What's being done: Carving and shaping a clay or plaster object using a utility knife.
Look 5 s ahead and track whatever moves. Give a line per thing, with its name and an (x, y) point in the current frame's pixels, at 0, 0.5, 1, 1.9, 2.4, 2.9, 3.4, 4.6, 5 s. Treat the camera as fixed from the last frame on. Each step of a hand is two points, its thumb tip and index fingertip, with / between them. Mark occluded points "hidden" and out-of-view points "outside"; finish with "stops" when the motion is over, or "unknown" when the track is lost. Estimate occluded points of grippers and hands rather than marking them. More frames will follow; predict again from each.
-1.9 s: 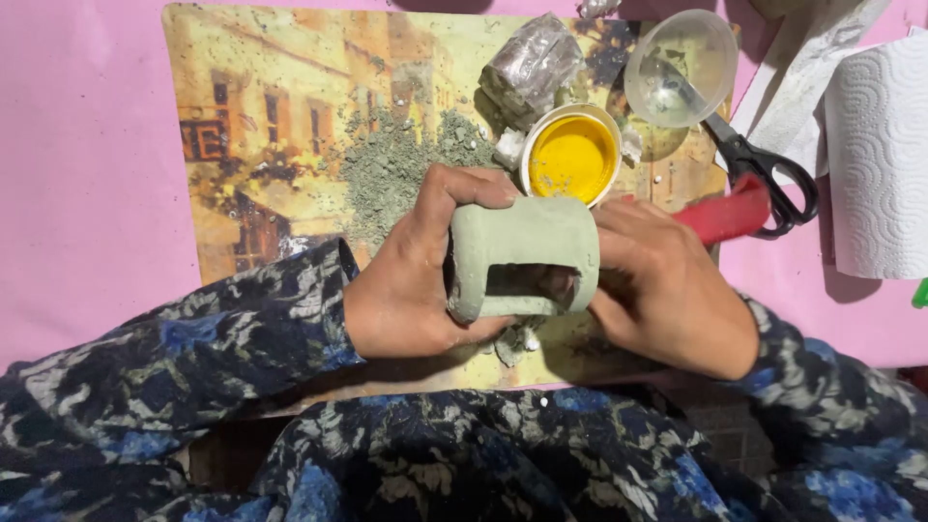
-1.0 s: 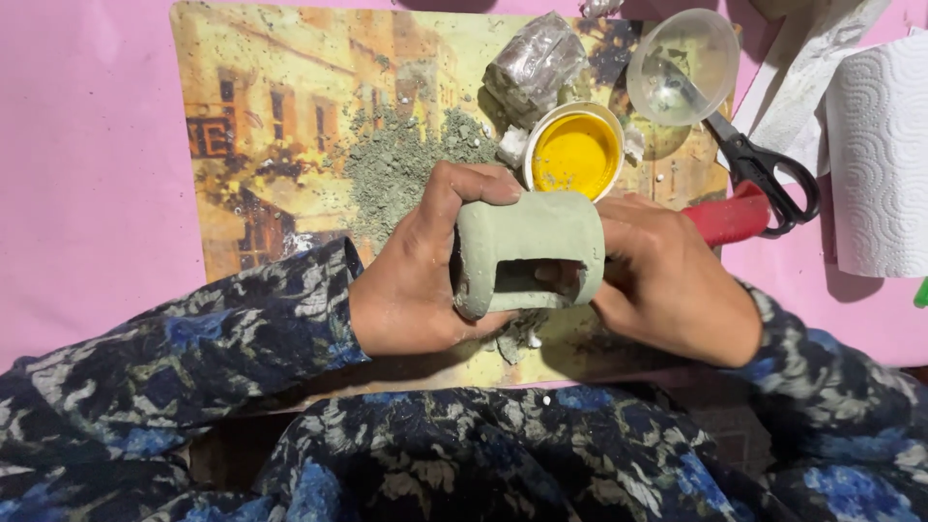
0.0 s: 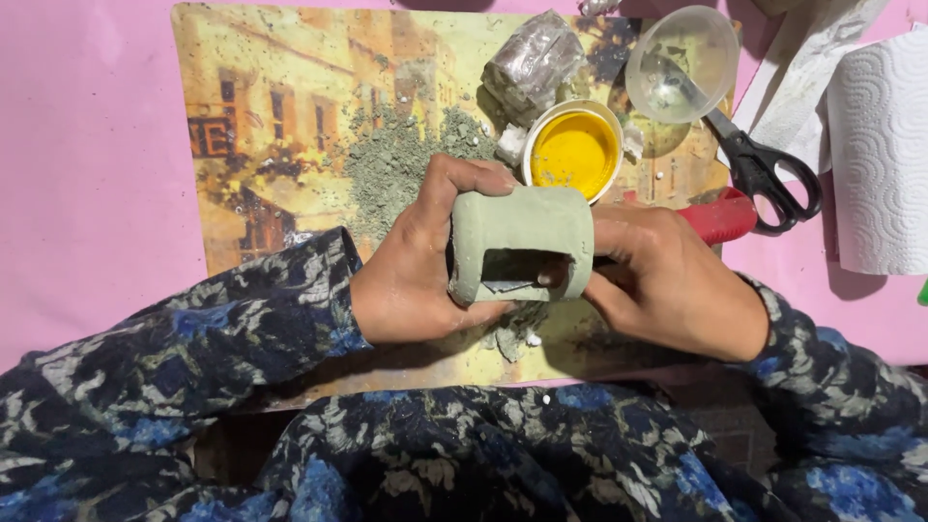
red utility knife: (671, 232) (666, 231) (676, 231) (672, 238) (664, 239) (669, 242) (672, 247) (666, 254) (673, 242)
right hand: (575, 273)/(547, 249) (570, 268)/(542, 244) (576, 260)/(550, 229) (570, 274)/(541, 247) (571, 276)/(550, 254) (571, 266)/(547, 242) (578, 258)/(550, 217) (584, 281)/(544, 247) (591, 271)/(561, 237)

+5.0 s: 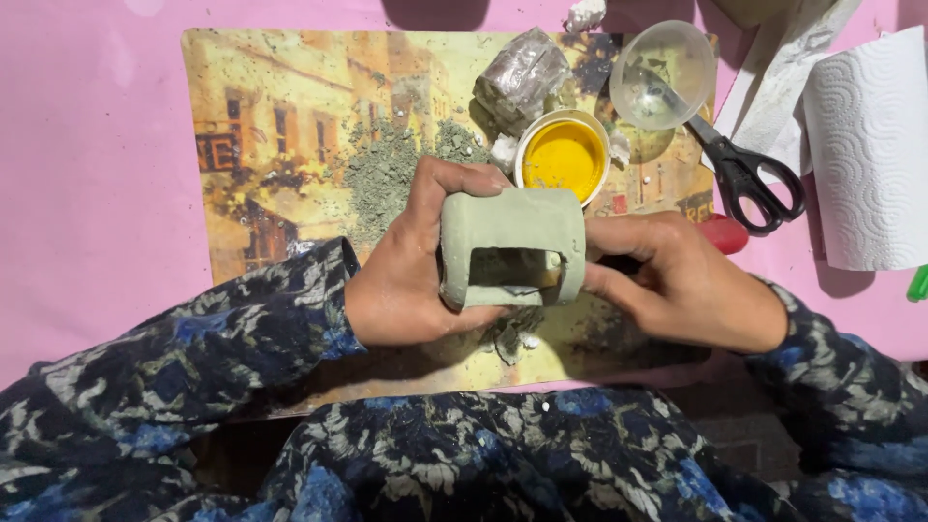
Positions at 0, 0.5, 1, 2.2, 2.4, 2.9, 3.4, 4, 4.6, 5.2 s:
gray-green hollow plaster cylinder: (512, 248) (517, 247) (517, 247) (522, 252) (515, 246) (517, 244) (518, 246) (520, 242) (519, 242) (461, 167)
red utility knife: (660, 246) (662, 241) (666, 237) (683, 232) (671, 227) (671, 235) (676, 233) (669, 235) (664, 230) (711, 242)
left hand: (514, 312)/(490, 190) (512, 311)/(494, 187) (508, 307)/(496, 187) (502, 299)/(503, 201) (504, 297)/(497, 192) (505, 302)/(494, 188) (499, 296)/(497, 196) (509, 295)/(502, 193) (511, 298)/(496, 187) (439, 167)/(478, 151)
right hand: (583, 278)/(552, 246) (579, 275)/(544, 237) (580, 267)/(542, 234) (591, 279)/(558, 235) (583, 271)/(564, 239) (597, 273)/(592, 252) (592, 264)/(565, 229) (587, 271)/(556, 238) (571, 273)/(542, 241) (608, 262)/(632, 244)

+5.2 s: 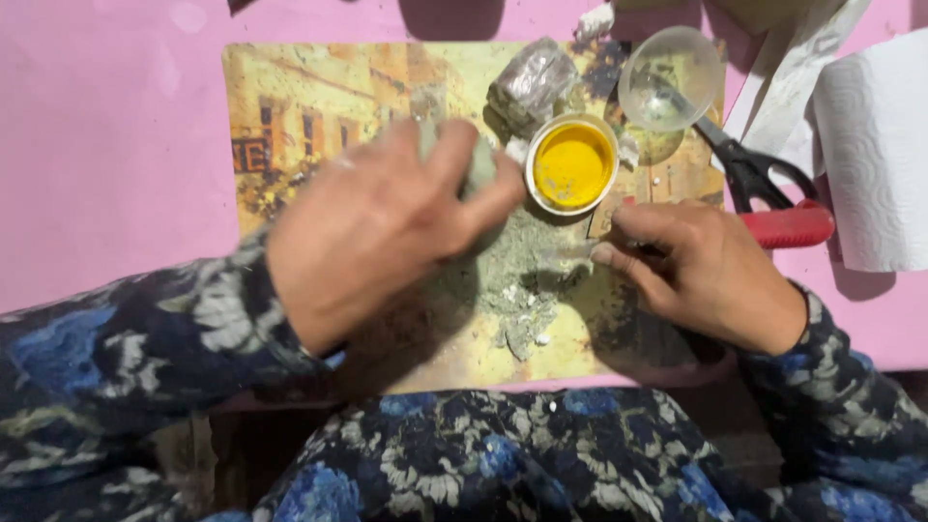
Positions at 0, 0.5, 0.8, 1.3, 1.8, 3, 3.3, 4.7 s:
gray-green hollow plaster cylinder: (452, 167) (475, 221) (458, 226) (483, 244) (479, 243) (477, 236) (477, 239) (477, 229)
red utility knife: (703, 238) (677, 249) (648, 257) (617, 258) (602, 259) (612, 245) (589, 264) (623, 252)
left hand: (432, 167)/(469, 151) (466, 305)/(453, 153) (470, 307)/(439, 162) (488, 316)/(458, 183) (481, 308)/(455, 183) (477, 295)/(456, 172) (474, 296)/(459, 182) (444, 272)/(463, 182)
right hand: (603, 259)/(626, 242) (633, 242)/(641, 244) (608, 244)/(633, 252) (544, 265)/(543, 229) (547, 269)/(537, 252) (530, 247)/(534, 230) (542, 270)/(527, 264) (528, 240)/(529, 222)

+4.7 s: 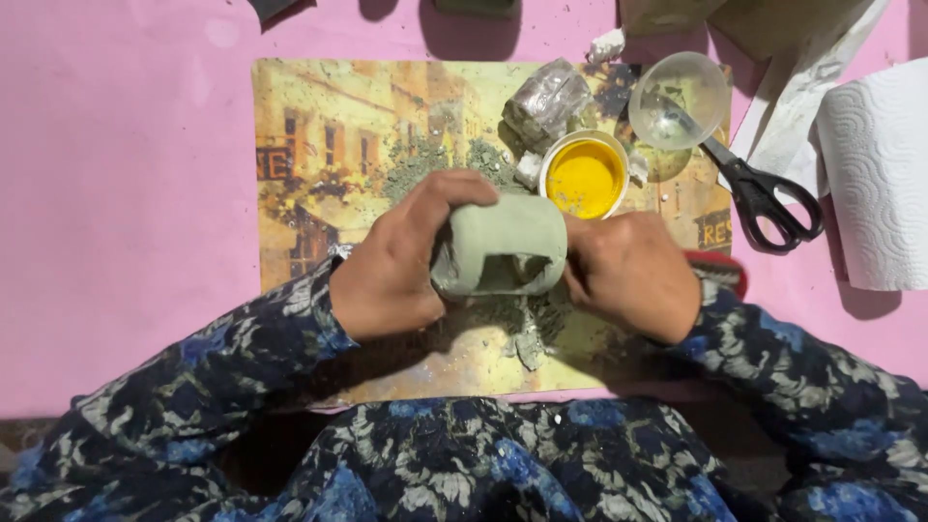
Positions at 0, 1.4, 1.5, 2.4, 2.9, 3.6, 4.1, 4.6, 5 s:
gray-green hollow plaster cylinder: (500, 245) (470, 229) (475, 243) (485, 253) (472, 233) (483, 263) (476, 261) (469, 260) (462, 258)
red utility knife: (645, 267) (661, 293) (640, 300) (666, 299) (653, 295) (659, 273) (659, 273) (659, 273) (644, 274)
left hand: (467, 285)/(487, 200) (497, 292)/(420, 187) (504, 305)/(423, 205) (499, 330)/(466, 177) (470, 288)/(485, 174) (485, 342)/(478, 208) (471, 285)/(479, 210) (449, 271)/(486, 219) (442, 262)/(484, 212)
right hand: (550, 254)/(551, 236) (588, 312)/(581, 230) (582, 309)/(550, 243) (601, 303)/(567, 205) (567, 332)/(567, 248) (554, 321)/(506, 274) (540, 331)/(498, 285) (572, 318)/(551, 292) (598, 284)/(608, 250)

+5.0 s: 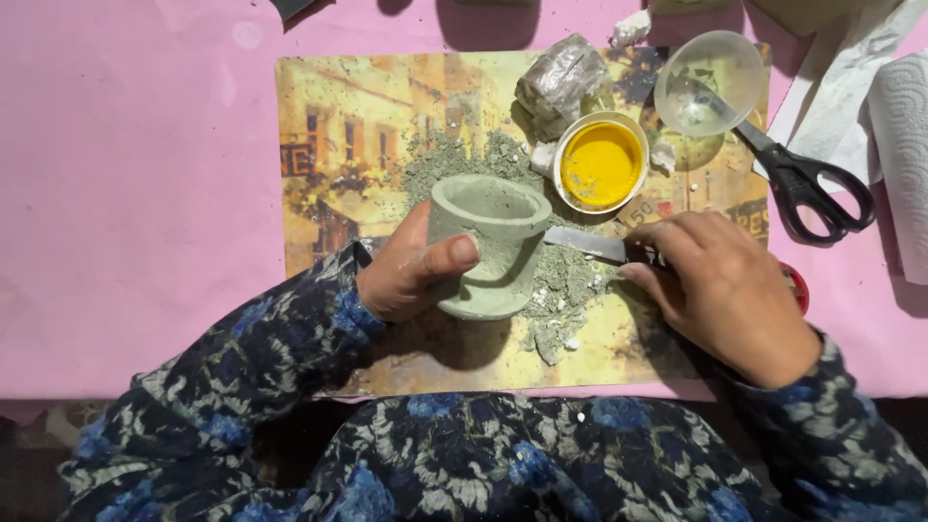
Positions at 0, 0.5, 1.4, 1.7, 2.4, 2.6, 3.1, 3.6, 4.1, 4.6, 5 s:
gray-green hollow plaster cylinder: (489, 246) (487, 231) (509, 267) stops
red utility knife: (679, 262) (659, 276) (648, 280) (653, 274) (646, 277) (651, 275) (656, 274) (650, 275) (654, 281) (669, 276) (734, 205)
left hand: (467, 250)/(512, 200) (507, 316)/(489, 180) (535, 337)/(497, 214) stops
right hand: (629, 273)/(641, 238) (645, 303)/(628, 260) (571, 275)/(582, 261) (585, 278)/(579, 255) (575, 270)/(578, 258) (585, 280)/(587, 263) (591, 276)/(595, 264) (588, 278)/(590, 261) (587, 282)/(591, 268) (604, 277)/(611, 265) (738, 184)/(699, 194)

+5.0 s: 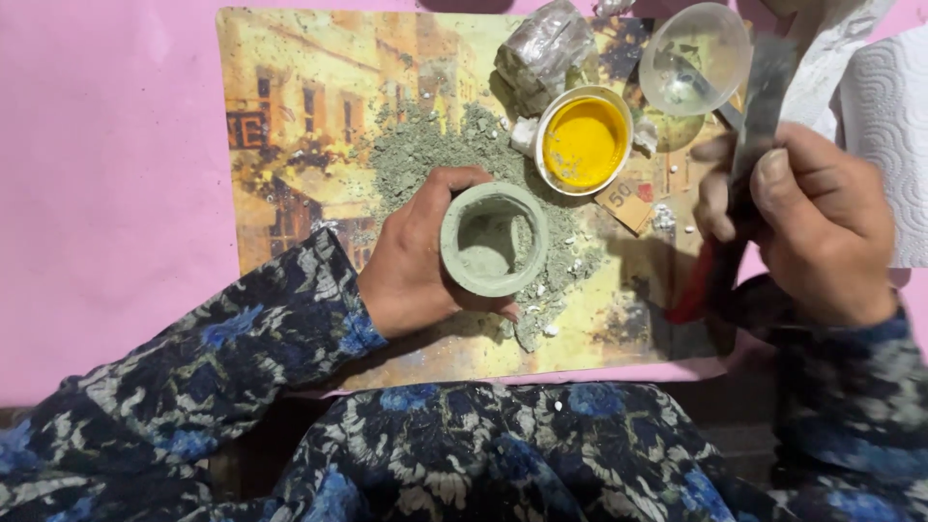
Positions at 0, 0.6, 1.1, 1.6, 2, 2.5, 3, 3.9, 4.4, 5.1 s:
red utility knife: (740, 188) (703, 203) (615, 278) (598, 279) (588, 287) (614, 262) (608, 267) (598, 277) (599, 279) (594, 271)
left hand: (520, 314)/(488, 182) (522, 314)/(486, 182) (523, 308)/(489, 181) (523, 309)/(485, 179) (522, 307)/(485, 176) (522, 308)/(484, 178) (523, 308)/(488, 181) (629, 193)/(626, 134) (616, 188)/(604, 146) (601, 164)/(582, 135)
right hand: (748, 167)/(701, 173) (753, 139)/(681, 177) (652, 277)/(583, 282) (622, 284)/(573, 299) (608, 297)/(568, 309) (634, 286)/(578, 290) (633, 270)/(578, 299) (592, 317)/(540, 290) (608, 304)/(562, 307) (608, 330)/(566, 283)

